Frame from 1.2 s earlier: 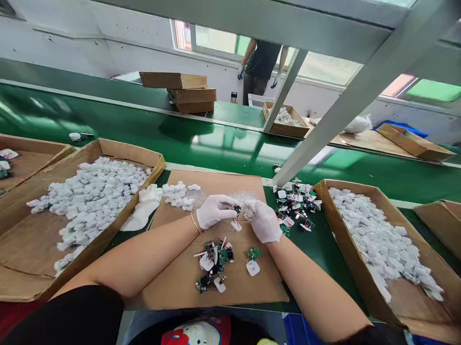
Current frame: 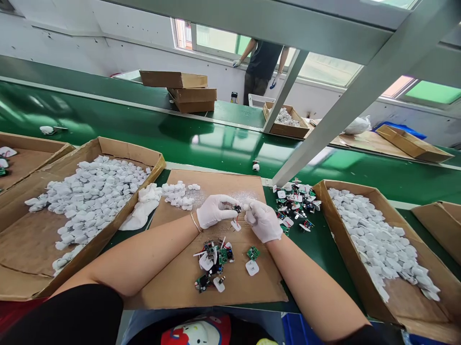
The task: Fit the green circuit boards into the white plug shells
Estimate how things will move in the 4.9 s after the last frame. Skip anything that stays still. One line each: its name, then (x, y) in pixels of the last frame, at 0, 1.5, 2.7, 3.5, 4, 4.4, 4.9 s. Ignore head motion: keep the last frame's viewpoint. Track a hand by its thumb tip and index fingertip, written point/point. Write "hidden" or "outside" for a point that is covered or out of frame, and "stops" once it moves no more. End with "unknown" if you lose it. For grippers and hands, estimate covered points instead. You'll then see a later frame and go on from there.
right hand: (254, 202)/(246, 206) (246, 208)/(248, 202) (245, 212)/(245, 206) (243, 210)/(245, 206) (244, 208)/(245, 202) (247, 210)/(244, 208) (248, 209)/(246, 206)

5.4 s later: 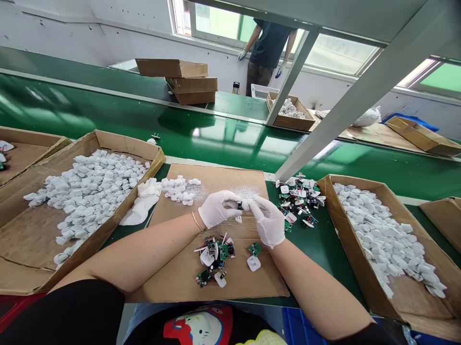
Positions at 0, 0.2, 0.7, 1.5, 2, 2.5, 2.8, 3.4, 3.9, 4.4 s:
green circuit board with wired white plug piece: (239, 206) (240, 207) (240, 208) (242, 213) (241, 216) (237, 213) (236, 218) (234, 218) (235, 216) (235, 221)
left hand: (244, 214)/(243, 203) (244, 215)/(242, 203) (245, 215)/(243, 204) (247, 223)/(247, 208) (249, 227)/(248, 210) (246, 224)/(251, 201) (247, 233)/(253, 211) (250, 226)/(251, 219) (244, 222)/(249, 212) (248, 226)/(250, 223)
right hand: (251, 204)/(250, 199) (248, 205)/(249, 198) (250, 203)/(249, 212) (250, 207)/(248, 214) (249, 210)/(251, 222) (241, 215)/(245, 221) (237, 219)/(239, 221) (239, 223)/(241, 226) (240, 217)/(239, 215) (237, 223)/(236, 220)

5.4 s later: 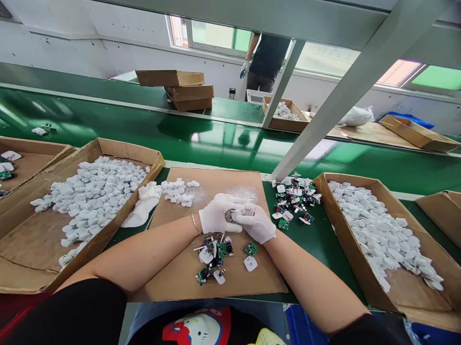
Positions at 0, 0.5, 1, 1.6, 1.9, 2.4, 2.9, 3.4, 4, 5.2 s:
green circuit board with wired white plug piece: (231, 216) (232, 221) (235, 219) (235, 220) (233, 218) (234, 214) (238, 216) stops
left hand: (242, 230)/(248, 216) (244, 226)/(248, 219) (245, 222)/(251, 214) (244, 221)/(254, 215) (247, 226)/(249, 219) (246, 225)/(249, 203) (247, 229)/(248, 211) (247, 226)/(247, 210) (245, 221)/(246, 213) (245, 225)/(246, 211)
right hand: (236, 221)/(237, 217) (236, 222)/(230, 216) (237, 221)/(230, 212) (239, 218)/(233, 215) (236, 218)/(238, 222) (237, 217)/(238, 211) (240, 210)/(236, 220) (242, 211)/(240, 219) (240, 213)/(236, 209) (239, 214)/(237, 213)

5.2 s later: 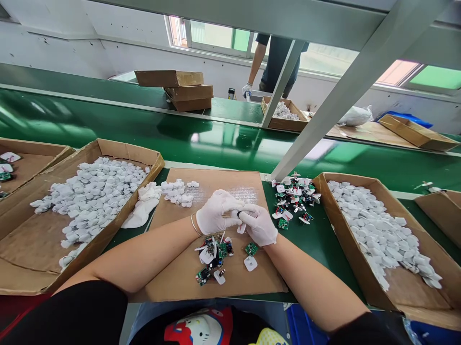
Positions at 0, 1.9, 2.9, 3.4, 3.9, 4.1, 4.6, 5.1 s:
green circuit board with wired white plug piece: (238, 215) (243, 211) (241, 215) (232, 220) (260, 197) (256, 176) (172, 157) (172, 157)
left hand: (245, 225)/(246, 211) (246, 221)/(248, 204) (248, 222)/(251, 209) (247, 222)/(254, 211) (228, 193)/(227, 179) (232, 173)/(230, 167) (233, 183)/(230, 178) (231, 203)/(233, 200)
right hand: (239, 214)/(237, 213) (243, 206)/(240, 221) (243, 206)/(236, 220) (233, 216)/(232, 220) (252, 203)/(259, 189) (252, 197)/(258, 186) (244, 196)/(245, 189) (237, 207)/(234, 195)

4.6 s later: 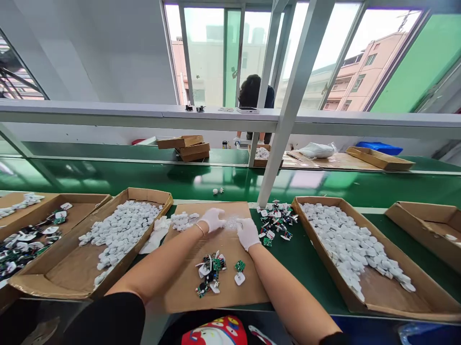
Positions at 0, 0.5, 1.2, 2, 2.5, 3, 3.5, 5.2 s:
green circuit board with wired white plug piece: (240, 267) (240, 267) (240, 267) (241, 269) (230, 229) (227, 225) (226, 225) (229, 232)
left hand: (226, 211)/(224, 208) (226, 228)/(227, 225) (227, 228)/(228, 227) (237, 272)/(249, 273) (225, 229)/(229, 226) (227, 232)/(230, 220) (227, 230)/(230, 221) (231, 239)/(233, 226)
right hand: (234, 220)/(235, 215) (230, 230)/(227, 221) (230, 230)/(229, 224) (241, 217)/(245, 210) (235, 220)/(236, 216) (228, 232)/(233, 219) (236, 221)/(237, 216) (229, 229)/(229, 233)

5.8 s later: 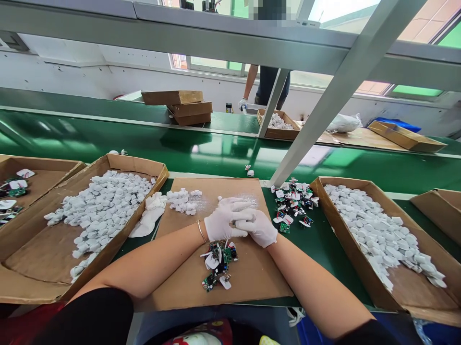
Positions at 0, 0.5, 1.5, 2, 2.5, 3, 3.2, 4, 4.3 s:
green circuit board with wired white plug piece: (233, 223) (234, 224) (236, 225) (237, 226) (237, 225) (239, 228) (236, 222) (242, 223) (242, 228)
right hand: (237, 226)/(238, 225) (239, 228)/(235, 220) (238, 228)/(230, 211) (241, 230)/(231, 213) (243, 225)/(236, 216) (242, 224)/(238, 219) (242, 222)/(237, 219) (243, 218)/(234, 214) (238, 223)/(251, 234)

